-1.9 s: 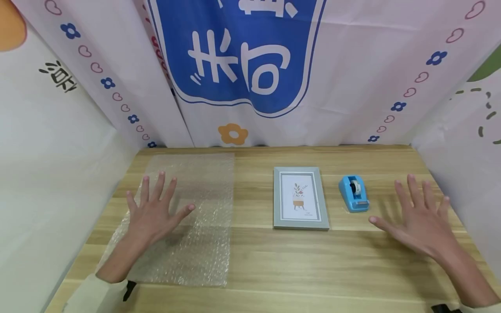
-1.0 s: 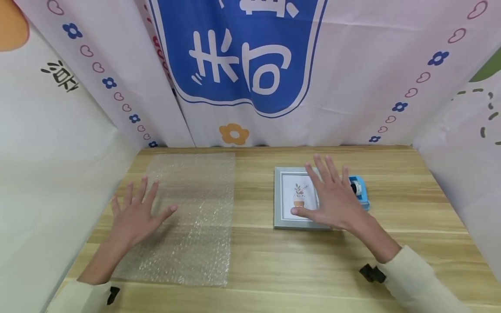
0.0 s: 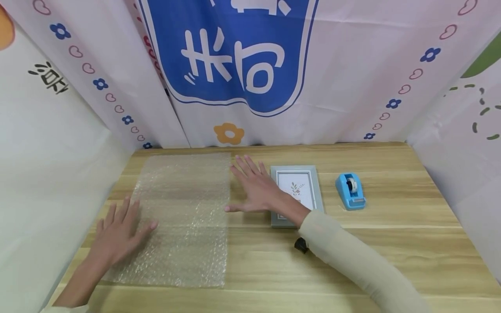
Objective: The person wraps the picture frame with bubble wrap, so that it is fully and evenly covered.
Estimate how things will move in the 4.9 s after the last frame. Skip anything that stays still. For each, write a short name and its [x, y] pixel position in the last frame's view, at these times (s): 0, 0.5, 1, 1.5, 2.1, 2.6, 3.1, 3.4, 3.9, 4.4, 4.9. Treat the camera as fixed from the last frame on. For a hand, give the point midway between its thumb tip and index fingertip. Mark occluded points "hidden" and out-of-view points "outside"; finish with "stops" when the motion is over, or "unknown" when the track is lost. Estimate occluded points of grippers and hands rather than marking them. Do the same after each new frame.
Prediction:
clear bubble wrap sheet: [178, 215] [178, 215] [176, 213] [176, 215] [186, 216] [192, 218] [194, 219] stops
left hand: [140, 211] [133, 221] [134, 223] [138, 223] [145, 221] [153, 218] [156, 216] [154, 219] stops
right hand: [221, 185] [208, 185] [203, 184] [205, 193] [216, 203] [225, 213] [229, 222] [228, 228] [228, 232] stops

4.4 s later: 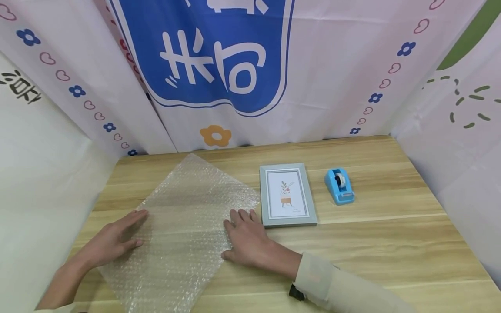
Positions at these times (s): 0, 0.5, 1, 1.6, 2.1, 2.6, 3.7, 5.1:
gray picture frame: [287, 194] [287, 194] [287, 194] [287, 194] [287, 194] [287, 195] [287, 191] [247, 176]
left hand: [140, 226] [140, 225] [176, 199] [236, 188] [251, 184] [257, 189] [260, 187] [209, 170]
right hand: [218, 237] [217, 236] [251, 209] [296, 187] [300, 185] [301, 187] [298, 184] [272, 169]

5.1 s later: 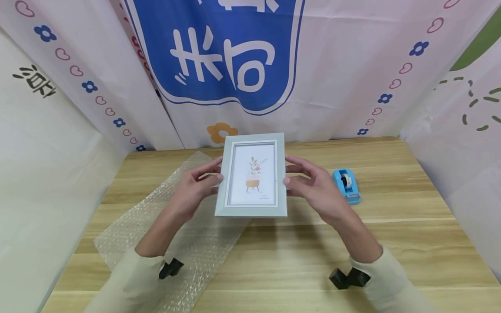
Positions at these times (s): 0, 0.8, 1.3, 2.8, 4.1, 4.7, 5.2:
clear bubble wrap sheet: [185, 223] [185, 223] [185, 223] [185, 223] [179, 223] [191, 219] [221, 215]
gray picture frame: [253, 174] [203, 187] [179, 194] [181, 207] [178, 212] [190, 208] [222, 198]
left hand: [216, 167] [168, 180] [147, 186] [153, 203] [139, 208] [153, 222] [185, 210]
right hand: [278, 167] [229, 182] [204, 189] [200, 201] [205, 202] [229, 212] [260, 203]

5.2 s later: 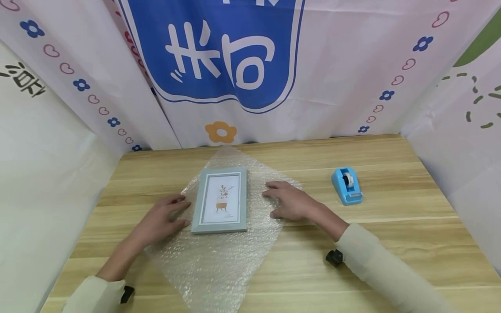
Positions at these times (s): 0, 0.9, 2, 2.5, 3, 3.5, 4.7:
clear bubble wrap sheet: [222, 218] [253, 214] stops
gray picture frame: [222, 199] [254, 191] [254, 191] [255, 193] [256, 195] [257, 195] [258, 199]
left hand: [183, 211] [216, 203] [225, 190] [226, 193] [224, 187] [227, 186] [228, 191]
right hand: [260, 204] [292, 196] [272, 192] [273, 194] [273, 187] stops

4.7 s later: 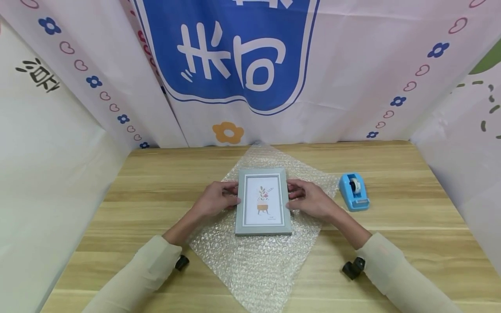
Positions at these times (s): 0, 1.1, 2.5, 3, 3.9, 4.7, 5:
clear bubble wrap sheet: [258, 215] [258, 215] [258, 215] [258, 216] [259, 214] [261, 202] [261, 201]
left hand: [233, 192] [234, 192] [231, 200] [235, 205] unknown
right hand: [279, 192] [281, 194] [290, 223] [289, 247] [290, 245] [292, 216] [291, 214]

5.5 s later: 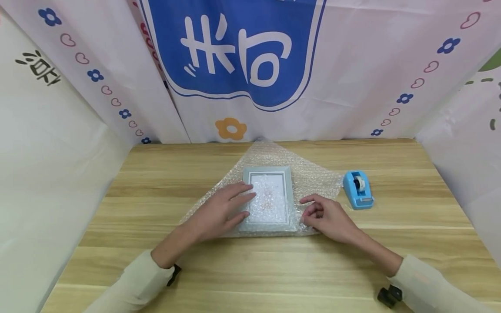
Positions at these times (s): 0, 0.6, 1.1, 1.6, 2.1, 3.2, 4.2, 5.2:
right hand: [295, 211] [288, 208] [271, 219] [272, 217] [277, 163] [273, 144] [273, 177] [266, 195]

